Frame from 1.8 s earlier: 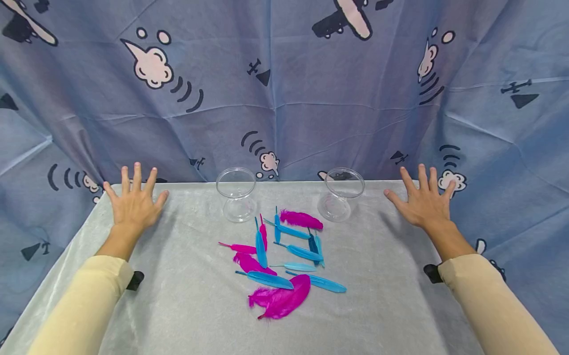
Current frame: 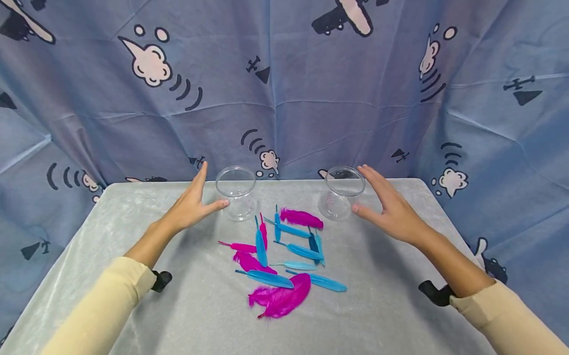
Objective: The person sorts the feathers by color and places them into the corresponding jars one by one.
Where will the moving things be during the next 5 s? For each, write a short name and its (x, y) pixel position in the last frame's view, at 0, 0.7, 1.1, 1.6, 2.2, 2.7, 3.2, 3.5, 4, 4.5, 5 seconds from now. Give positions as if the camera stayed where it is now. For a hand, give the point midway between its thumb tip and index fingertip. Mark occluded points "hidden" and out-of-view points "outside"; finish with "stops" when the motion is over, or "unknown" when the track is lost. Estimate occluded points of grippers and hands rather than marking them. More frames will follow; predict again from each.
small light blue feather: (320, 249) (320, 249) (320, 249) (320, 249) (320, 249) (320, 249) (320, 249) (322, 249) (322, 248) (327, 252) (326, 239)
left hand: (227, 180) (237, 183) stops
right hand: (363, 186) (349, 204) (339, 212) (332, 223) (329, 232) (327, 236) (327, 237) (327, 236) (329, 235) (333, 238) (330, 223)

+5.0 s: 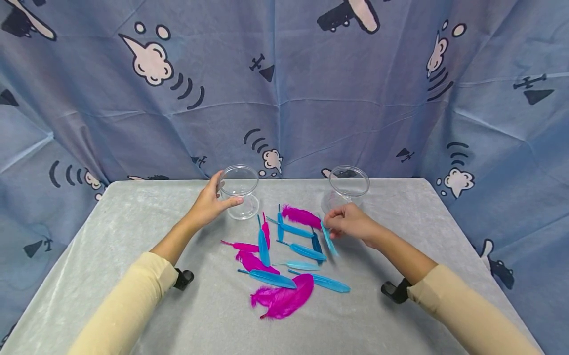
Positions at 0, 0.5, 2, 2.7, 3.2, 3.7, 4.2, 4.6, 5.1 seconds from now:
small light blue feather: (329, 240) (312, 219) (255, 168) (245, 179) (248, 202) stops
right hand: (333, 224) (320, 205) (269, 156) (258, 165) (259, 169) (286, 184) (315, 211) (325, 224) (325, 233)

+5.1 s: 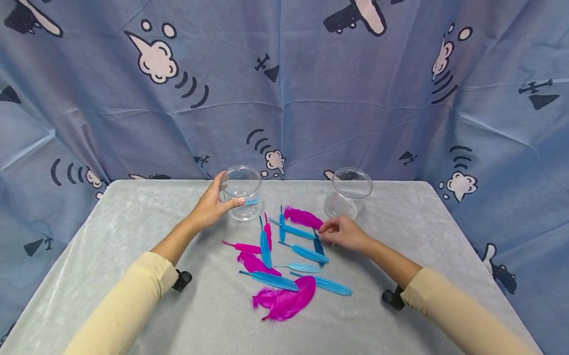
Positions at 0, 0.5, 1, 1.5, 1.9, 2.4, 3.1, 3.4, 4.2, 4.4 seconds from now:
dark teal feather: (318, 246) (318, 246) (318, 246) (323, 248) (334, 250) (336, 246) (321, 222) (304, 210) (277, 181) (269, 173)
fluffy magenta feather: (304, 218) (304, 218) (304, 218) (303, 219) (307, 227) (309, 229) (301, 226) stops
right hand: (328, 234) (327, 235) (327, 235) (328, 236) (340, 239) (341, 239) (325, 211) (311, 199) (289, 169) (284, 161)

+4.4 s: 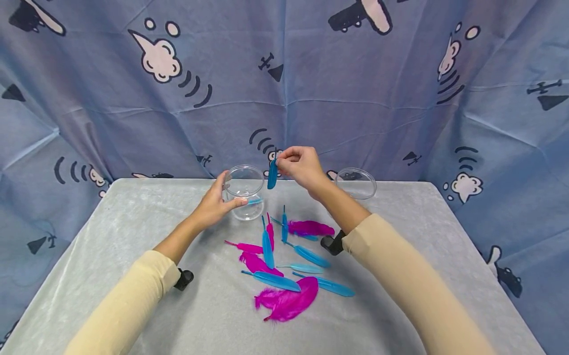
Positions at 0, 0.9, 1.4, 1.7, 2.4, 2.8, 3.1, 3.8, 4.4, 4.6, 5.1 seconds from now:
dark teal feather: (272, 173) (256, 168) (250, 174) (250, 182) (250, 203) stops
right hand: (287, 161) (273, 155) (265, 162) (263, 172) (277, 183) (305, 206) (320, 222) (321, 249) (318, 254) stops

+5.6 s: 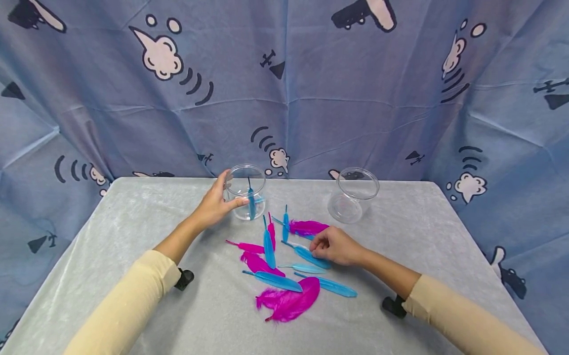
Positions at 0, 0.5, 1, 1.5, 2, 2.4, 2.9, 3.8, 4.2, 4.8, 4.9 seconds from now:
bright blue feather: (309, 255) (310, 258) (310, 246) (304, 222) (288, 195) (273, 176) (255, 165) (246, 169) (242, 164) (249, 202) (249, 202)
right hand: (322, 254) (323, 255) (322, 243) (315, 219) (301, 194) (287, 176) (270, 164) (262, 167) (259, 164) (265, 172) (266, 173)

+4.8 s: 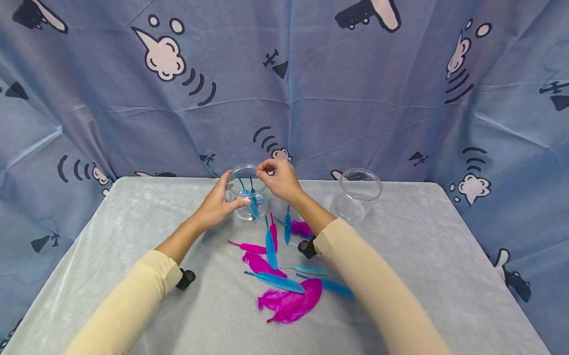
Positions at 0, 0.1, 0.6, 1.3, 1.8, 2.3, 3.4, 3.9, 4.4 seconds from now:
pale blue feather with white quill: (309, 269) (309, 269) (309, 269) (309, 269) (309, 269) (307, 270) (307, 251) (305, 235) (294, 213)
right hand: (267, 173) (269, 174) (286, 191) (310, 246) (315, 262) (314, 269) (316, 250) (312, 231) (303, 213)

